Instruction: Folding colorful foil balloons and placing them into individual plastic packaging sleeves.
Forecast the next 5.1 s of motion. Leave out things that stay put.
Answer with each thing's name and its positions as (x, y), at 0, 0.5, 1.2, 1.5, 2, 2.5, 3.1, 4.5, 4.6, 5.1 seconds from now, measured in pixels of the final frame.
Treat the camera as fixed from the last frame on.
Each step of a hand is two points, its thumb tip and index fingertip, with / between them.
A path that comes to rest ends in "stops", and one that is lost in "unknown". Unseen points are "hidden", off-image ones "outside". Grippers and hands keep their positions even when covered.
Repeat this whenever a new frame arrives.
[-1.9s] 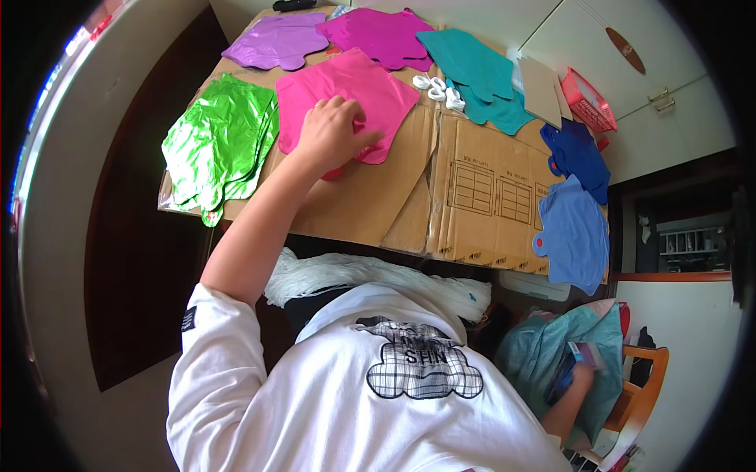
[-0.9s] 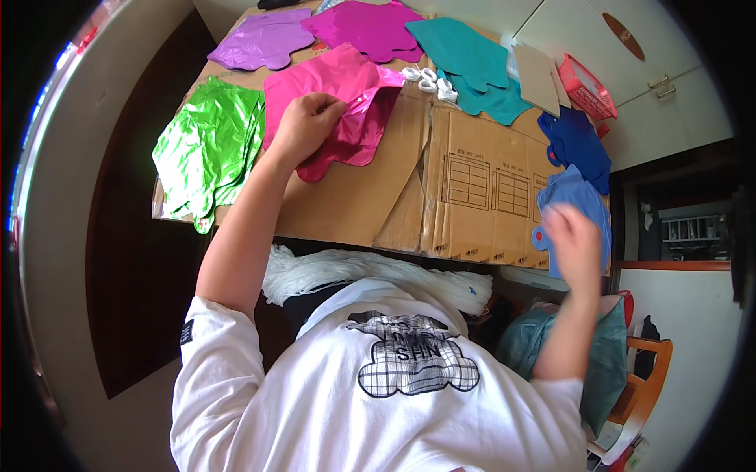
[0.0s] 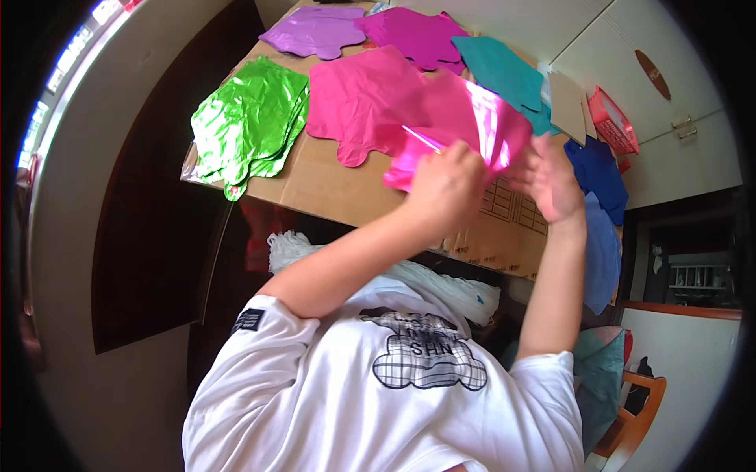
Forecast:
pink foil balloon: (461, 127) (495, 185) (466, 167) (466, 167) (466, 167) (466, 167) (466, 167) hidden hidden hidden
green foil balloon: (248, 118) (248, 108) (246, 107) (248, 104) (115, 97) (471, 131) (463, 150) stops
light purple foil balloon: (313, 31) (313, 31) (313, 31) (313, 31) (313, 31) (313, 31) (313, 31) (530, 134) (517, 153) (480, 143)
left hand: (479, 177)/(475, 170) (273, 120)/(257, 116) (271, 114)/(263, 112) (263, 111)/(261, 110) (107, 105)/(118, 93) (436, 166)/(432, 157) (286, 73)/(278, 74) (299, 49)/(295, 42) (300, 48)/(296, 42) (337, 42)/(336, 35)
right hand: (552, 135)/(513, 132) (543, 197)/(555, 207) (520, 184)/(532, 174) (331, 114)/(330, 110) (280, 122)/(283, 98) (512, 138)/(514, 124) (537, 127)/(559, 117) (504, 181)/(510, 183) (488, 199)/(495, 199) (417, 37)/(431, 38)

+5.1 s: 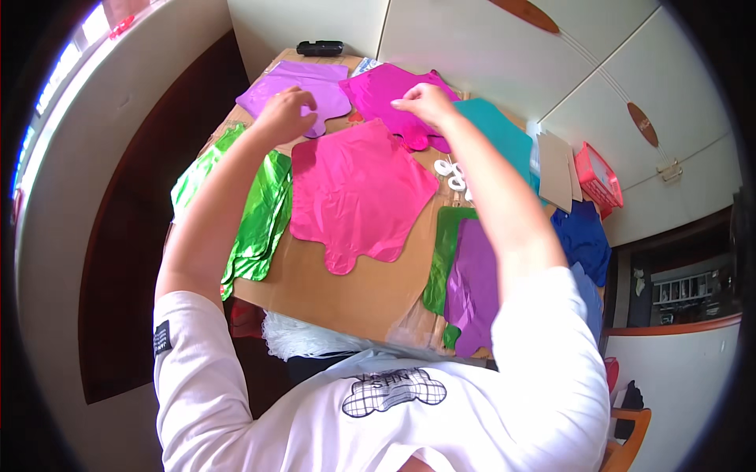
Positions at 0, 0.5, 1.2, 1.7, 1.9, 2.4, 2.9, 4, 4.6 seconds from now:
magenta foil balloon: (396, 97) (391, 93) (386, 95) (554, 81) (521, 217) (489, 275) (480, 278) (480, 278) hidden
teal foil balloon: (499, 136) (499, 136) (499, 136) (499, 136) (499, 136) (499, 136) (480, 137) (498, 276) (514, 338)
left hand: (310, 116)/(309, 106) (351, 135)/(348, 123) (368, 118)/(365, 112) (374, 112)/(370, 102) (367, 111)/(356, 105) (447, 272)/(460, 256) (452, 250)/(459, 238) (468, 148)/(459, 138) (497, 253)/(504, 244)
right hand: (394, 107)/(408, 106) (373, 106)/(388, 107) (380, 95)/(387, 98) (589, 85)/(574, 75) (518, 234)/(518, 238) (469, 269)/(477, 274) (464, 141)/(473, 142) (472, 289)/(476, 290) (590, 237)/(591, 238)

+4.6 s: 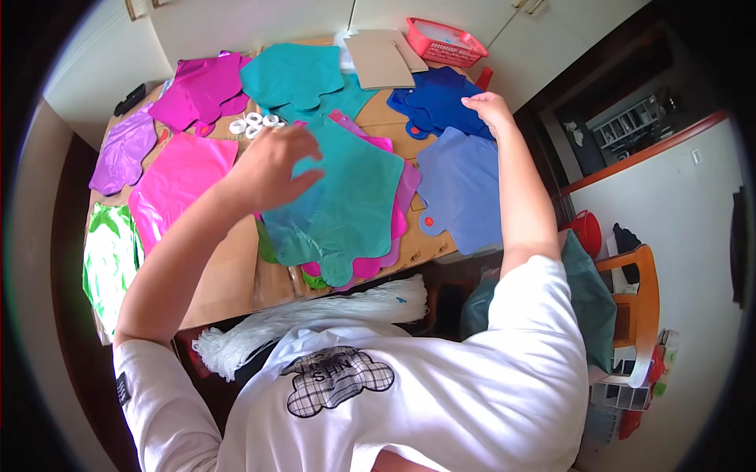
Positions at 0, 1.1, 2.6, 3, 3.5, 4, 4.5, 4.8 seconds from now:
dark blue foil balloon: (439, 100) (445, 100) (308, 176) (305, 170) stops
light blue foil balloon: (461, 189) (461, 189) (461, 189) (470, 193) (477, 191) (630, 197) (315, 213) (310, 218)
left hand: (317, 167)/(321, 153) (448, 96)/(436, 94) (351, 233)/(335, 229) (402, 192)/(389, 182) (431, 170)/(438, 159) (433, 177)/(439, 165) (248, 275)/(240, 254) (327, 306)/(321, 278)
right hand: (462, 98)/(466, 100) (452, 105)/(457, 93) (463, 120)/(475, 124) (450, 178)/(464, 181) (457, 172)/(460, 175) (632, 205)/(638, 195) (306, 194)/(315, 188) (351, 159)/(355, 119)

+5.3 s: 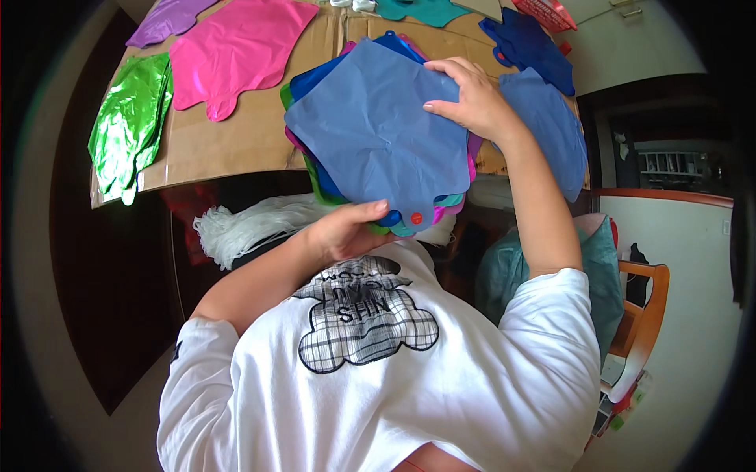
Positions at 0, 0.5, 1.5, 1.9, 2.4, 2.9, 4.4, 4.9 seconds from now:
dark blue foil balloon: (310, 83) (335, 71) hidden hidden hidden hidden hidden hidden
light blue foil balloon: (380, 130) (395, 135) (380, 119) (381, 118) (384, 119) (395, 118) (401, 112) (386, 128)
left hand: (382, 203)/(410, 198) (394, 193)/(438, 196) (382, 173)/(408, 198) (381, 174)/(406, 195) (381, 164)/(413, 191) (389, 165)/(412, 184) (376, 149)/(422, 184) (385, 193)/(391, 210)
right hand: (429, 105)/(431, 66) (442, 95)/(458, 76) (431, 239)/(424, 204) (422, 238)/(425, 217) (446, 227)/(450, 205) (418, 231)/(418, 218) (419, 201)/(420, 189) (509, 159)/(511, 181)

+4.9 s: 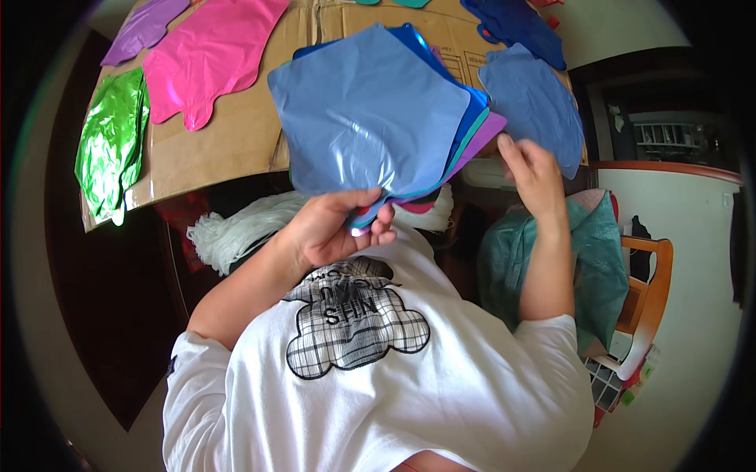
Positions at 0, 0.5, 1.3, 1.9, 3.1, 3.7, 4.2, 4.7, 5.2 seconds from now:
light blue foil balloon: (369, 118) (374, 134) (373, 118) (381, 126) (379, 118) (386, 119) (393, 117) (393, 110) (382, 116)
left hand: (374, 186)/(381, 203) (368, 211)/(393, 228) (405, 201)/(412, 223) (418, 202)/(427, 210) (387, 194)/(406, 210) (410, 197)/(416, 204) (409, 192)/(413, 203) (404, 191)/(404, 207) (404, 194)/(410, 201)
right hand: (502, 140)/(505, 163) (465, 107)/(449, 97) (383, 24)/(406, 41) (389, 34)/(397, 24) (413, 50)/(403, 36) (383, 24)/(404, 32) (388, 24)/(401, 33) (412, 31)/(404, 23) (375, 20)/(403, 25)

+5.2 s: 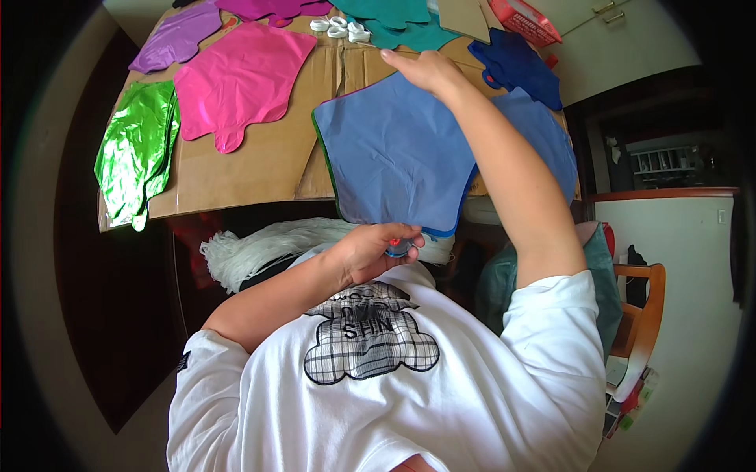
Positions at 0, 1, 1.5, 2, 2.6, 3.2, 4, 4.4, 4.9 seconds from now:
light blue foil balloon: (396, 156) (399, 156) (409, 156) (402, 160) (401, 157) (409, 152) (405, 156) (411, 148) (419, 154)
left hand: (413, 227)/(418, 234) (423, 225)/(431, 232) (422, 225)/(424, 238) (393, 219)/(411, 232) (413, 217)/(420, 227) (415, 219)/(412, 230) (408, 210)/(410, 221) (413, 205)/(409, 214) (411, 202)/(402, 216)
right hand: (393, 64)/(417, 69) (409, 65)/(410, 72) (420, 72)/(411, 68) (421, 80)/(410, 74) (418, 79)/(406, 72) (414, 66)/(411, 66) (354, 104)/(316, 91) (347, 106)/(339, 111) (389, 96)/(378, 93)

